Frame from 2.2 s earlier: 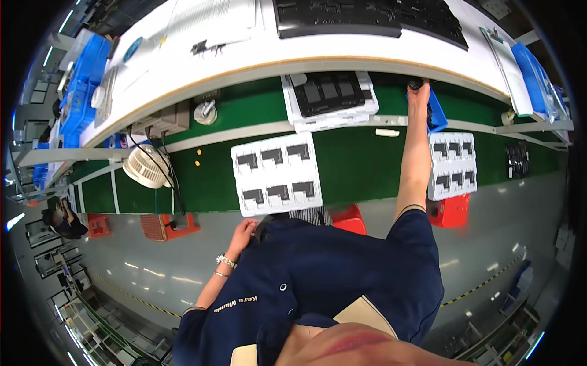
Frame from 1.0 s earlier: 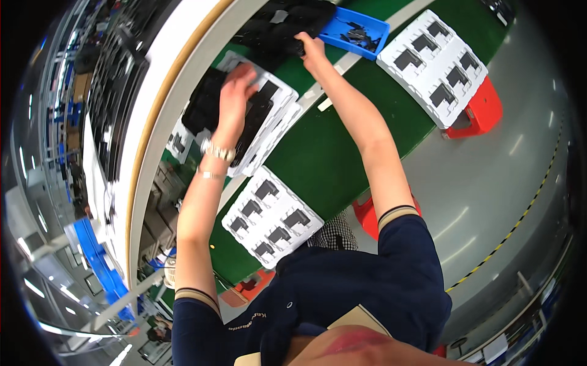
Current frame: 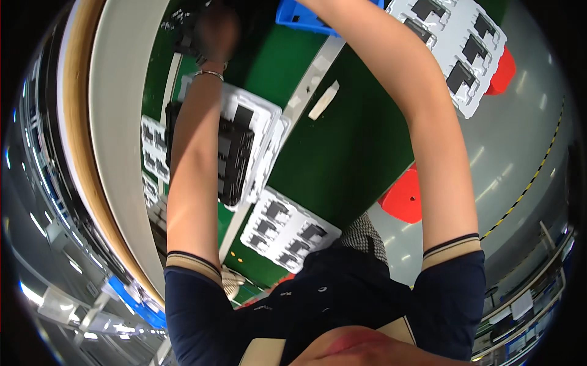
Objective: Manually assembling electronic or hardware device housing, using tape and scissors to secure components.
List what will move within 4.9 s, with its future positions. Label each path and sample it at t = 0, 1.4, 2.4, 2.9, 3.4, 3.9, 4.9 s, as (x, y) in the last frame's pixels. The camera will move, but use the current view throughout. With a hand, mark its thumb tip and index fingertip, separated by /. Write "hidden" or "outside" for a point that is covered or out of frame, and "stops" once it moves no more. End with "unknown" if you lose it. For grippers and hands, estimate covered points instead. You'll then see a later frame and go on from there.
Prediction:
black plastic battery tray: (218, 16) (307, 270) (251, 318) (228, 301) stops
flat black battery: hidden (340, 259) (235, 317) (217, 300) stops
left hand: (229, 13)/(217, 2) (247, 265)/(259, 246) (267, 328)/(266, 322) (238, 305)/(238, 301) (261, 306)/(269, 301) (258, 312)/(262, 308) (236, 308)/(236, 309)
right hand: outside (362, 298)/(359, 273) (246, 293)/(249, 287) (243, 273)/(239, 270) (240, 271)/(232, 269) (240, 275)/(236, 275) (239, 283)/(239, 282)

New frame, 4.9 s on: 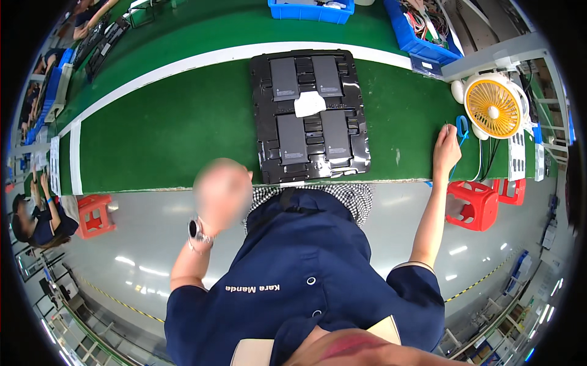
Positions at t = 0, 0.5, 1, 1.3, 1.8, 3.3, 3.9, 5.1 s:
roll of white tape: outside outside outside outside (402, 46) (348, 127) (354, 119) (356, 173)
white plastic pry tool: (447, 129) (440, 127) (437, 122) stops
left hand: (248, 170)/(241, 174) (285, 97)/(281, 93) (307, 85)/(304, 81) (302, 126)/(301, 119) (318, 114)/(316, 93) (321, 114)/(315, 84) (337, 120)/(324, 115) (358, 155)/(365, 119)
right hand: (445, 127)/(448, 127) (438, 127)/(444, 123) (376, 34)/(383, 19) outside (385, 74)/(395, 51) (350, 174)/(362, 138) (337, 165)/(356, 136) (367, 147)/(373, 132)

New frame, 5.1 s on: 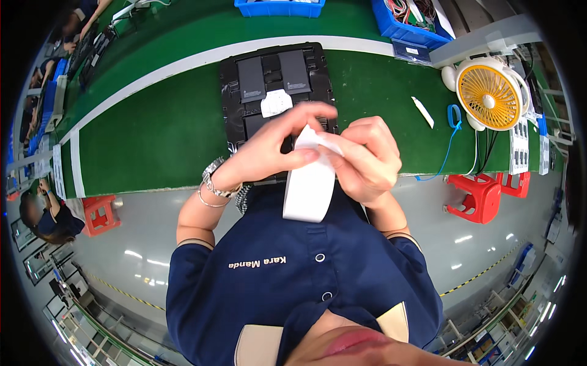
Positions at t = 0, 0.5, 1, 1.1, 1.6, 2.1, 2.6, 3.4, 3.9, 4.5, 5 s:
roll of white tape: (310, 178) (303, 156) (292, 142) (291, 139) (306, 138) (300, 147) (295, 142) stops
pale pink scissors: (412, 9) (412, 9) (403, 65) (400, 76) (385, 127) (388, 129) (407, 122) (376, 164) (359, 143) (354, 146) (351, 148)
left hand: (316, 158)/(326, 118) (297, 138)/(317, 132) (297, 109)/(317, 96) (299, 106)/(316, 92) (315, 110)/(331, 117) (313, 124)/(328, 129) (315, 118)/(328, 127) (311, 115)/(329, 125) stops
right hand: (325, 149)/(324, 136) (370, 38)/(372, 22) outside outside (393, 158)/(391, 147) (391, 156)/(400, 142) (405, 165)/(404, 145) (396, 207)/(394, 163) (387, 191)/(371, 138) (382, 189)/(365, 141) (375, 191)/(362, 145)

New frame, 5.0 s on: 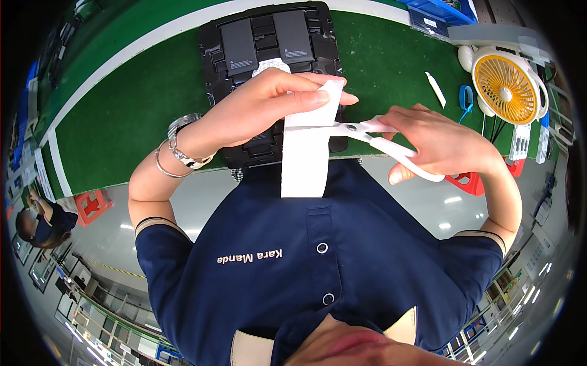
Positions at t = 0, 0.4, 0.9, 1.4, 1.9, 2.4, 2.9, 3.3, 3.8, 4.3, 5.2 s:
roll of white tape: (305, 156) (306, 156) (307, 156) (305, 158) (294, 151) outside outside outside stops
pale pink scissors: (360, 131) (360, 131) (375, 134) (355, 138) (357, 111) outside outside (289, 63) (413, 55) (412, 66) (356, 129)
small piece of white tape: hidden hidden hidden (314, 53) (308, 53) (223, 78) (250, 110) (264, 98) (300, 83) (300, 80) (321, 50)
left hand: (322, 98)/(339, 112) (322, 98)/(338, 111) (327, 95)/(343, 109) (294, 43)/(324, 42) (314, 108)/(307, 27) (229, 76)/(247, 58) (262, 113)/(219, 48) (280, 108)/(237, 34) (298, 101)/(305, 77) (308, 87)/(315, 92) (336, 68)/(334, 63)
right hand: (387, 188)/(372, 127) (386, 191)/(380, 133) (392, 175)/(413, 143) (385, 181)/(383, 118) (308, 179)/(319, 142) outside unknown

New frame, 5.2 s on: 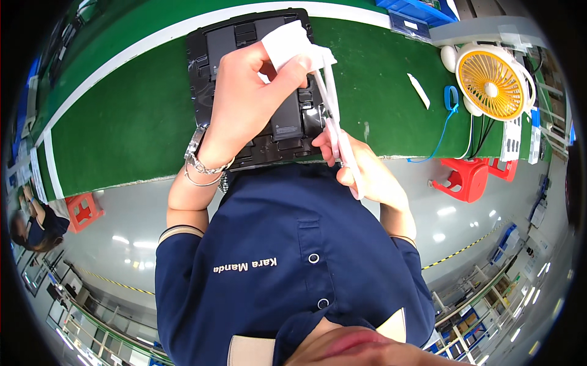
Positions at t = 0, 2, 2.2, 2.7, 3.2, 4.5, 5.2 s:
pale pink scissors: (335, 128) (414, 80) (410, 60) outside outside outside outside
small piece of white tape: (293, 48) (310, 60) (335, 69) (341, 13) (345, 7) stops
left hand: (307, 63)/(307, 61) (315, 55)/(329, 73) (344, 70)/(339, 83) (312, 49)/(312, 47) (277, 46)/(276, 23) outside outside
right hand: (330, 176)/(322, 146) (371, 104)/(376, 100) (366, 85)/(370, 71) (353, 10)/(357, 10) (356, 11)/(372, 3) outside (364, 4)/outside

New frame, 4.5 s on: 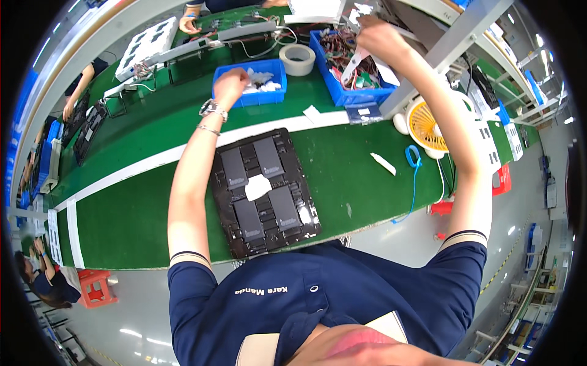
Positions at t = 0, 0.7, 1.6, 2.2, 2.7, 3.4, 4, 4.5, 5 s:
pale pink scissors: (358, 57) (337, 63) (337, 63) (337, 63) (337, 63) (337, 63) (337, 63) (337, 63) hidden
white plastic pry tool: (383, 164) (383, 164) (383, 164) (386, 166) (318, 188) (318, 188) (318, 188) (317, 186) (318, 192)
flat black battery: (234, 167) (234, 167) (234, 167) (234, 167) (236, 165) (229, 144) (232, 133) (229, 126) (234, 203)
left hand: (248, 81)/(246, 75) (238, 72)/(235, 63) (226, 205)/(214, 190) (234, 173)/(230, 164) (235, 175)/(234, 166) (231, 160)/(229, 146) (226, 128)/(206, 124) (231, 119)/(219, 112) (241, 211)/(250, 202)
right hand: (369, 43)/(369, 41) (324, 112)/(317, 97) (320, 182)/(325, 169) (387, 169)/(394, 167) (318, 189)/(320, 182) (316, 190)/(316, 183) (316, 190)/(315, 184) (317, 190)/(315, 184) (320, 186)/(316, 186)

